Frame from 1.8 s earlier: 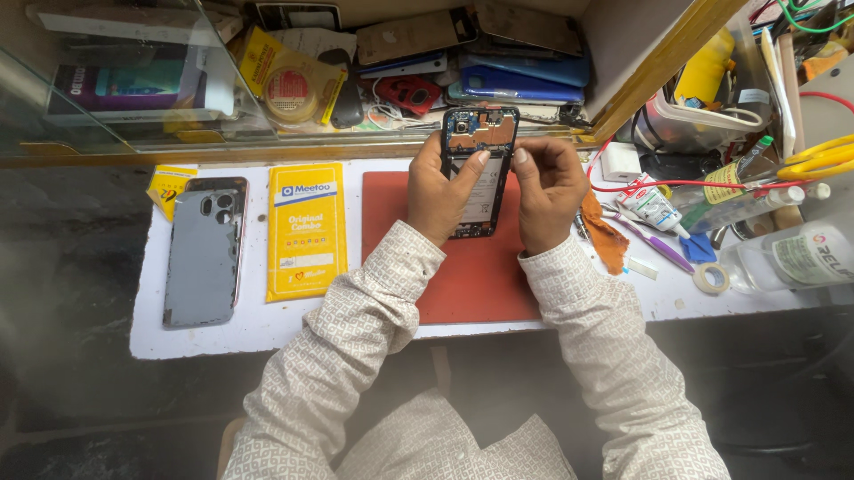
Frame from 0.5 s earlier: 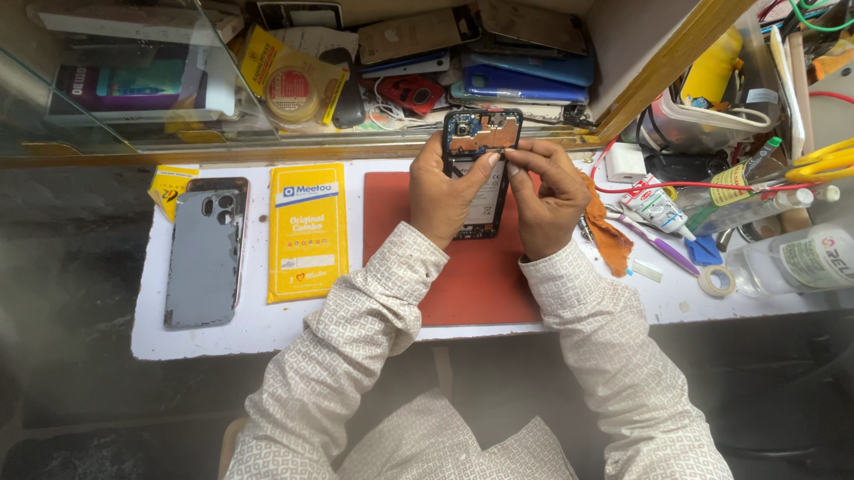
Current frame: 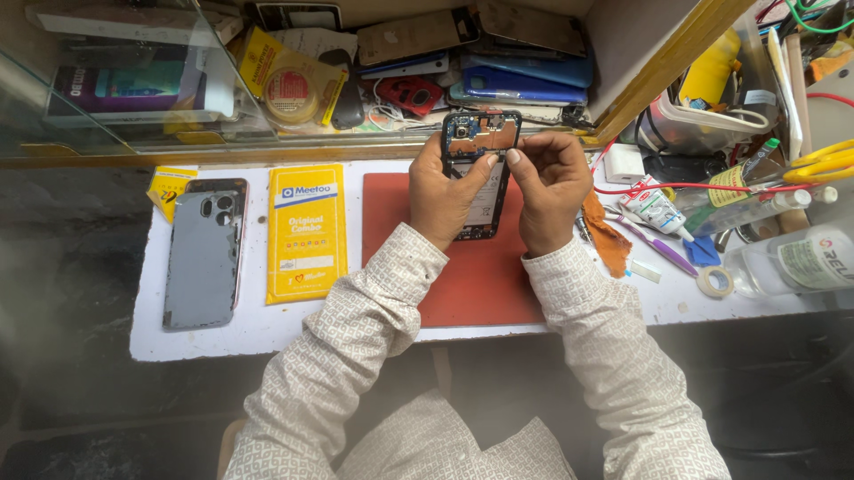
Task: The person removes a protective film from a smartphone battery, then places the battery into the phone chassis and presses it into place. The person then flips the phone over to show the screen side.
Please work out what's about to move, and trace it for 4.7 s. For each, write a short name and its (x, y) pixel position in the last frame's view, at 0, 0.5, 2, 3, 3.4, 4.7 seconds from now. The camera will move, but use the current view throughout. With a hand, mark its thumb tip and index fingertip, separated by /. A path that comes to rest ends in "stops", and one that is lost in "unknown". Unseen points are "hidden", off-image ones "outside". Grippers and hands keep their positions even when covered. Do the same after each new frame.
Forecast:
black smartphone with open back: (478, 175) (477, 175) (477, 186) (476, 191) (471, 187) (486, 258)
left hand: (492, 158)/(480, 140) (494, 159)/(482, 143) (497, 177)/(498, 160) (505, 187)/(499, 168) (497, 178)/(492, 163) (460, 267)/(460, 253)
right hand: (514, 154)/(531, 142) (507, 152)/(532, 156) (482, 209)/(481, 180) (479, 214)/(479, 190) (475, 212)/(475, 189) (545, 257)/(532, 239)

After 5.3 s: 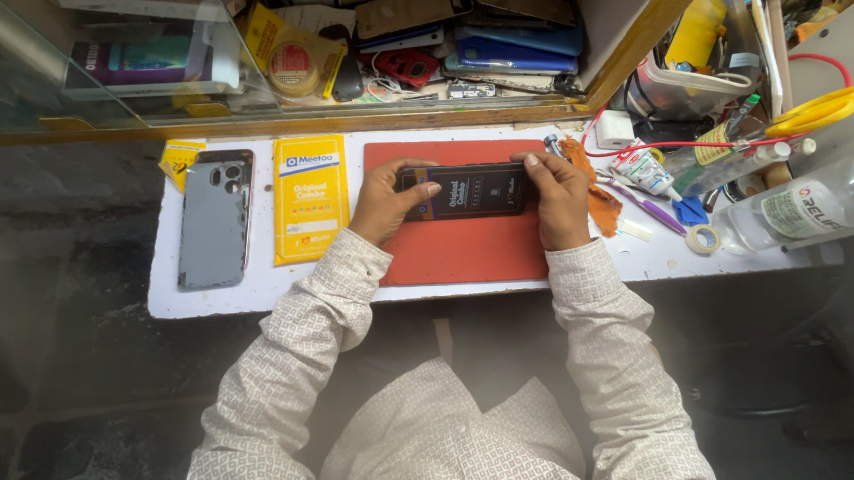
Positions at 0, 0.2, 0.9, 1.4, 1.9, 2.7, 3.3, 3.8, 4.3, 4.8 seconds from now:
black smartphone with open back: (463, 191) (461, 189) (454, 190) (454, 189) (459, 188) (458, 187) (472, 161) (487, 147) stops
left hand: (435, 190)/(435, 169) (434, 188)/(434, 167) (433, 186)/(433, 167) (430, 186)/(433, 168) (432, 184)/(433, 165) (431, 183)/(428, 165) (430, 182)/(426, 146) (475, 100)/(456, 72) (475, 81)/(478, 79) (461, 76)/(475, 78)
right hand: (530, 160)/(515, 160) (527, 158)/(513, 158) (442, 166)/(474, 154) (424, 170)/(461, 134) (521, 158)/(513, 158) (467, 160)/(509, 153) (497, 150)/(503, 131) (496, 127)/(501, 105) stops

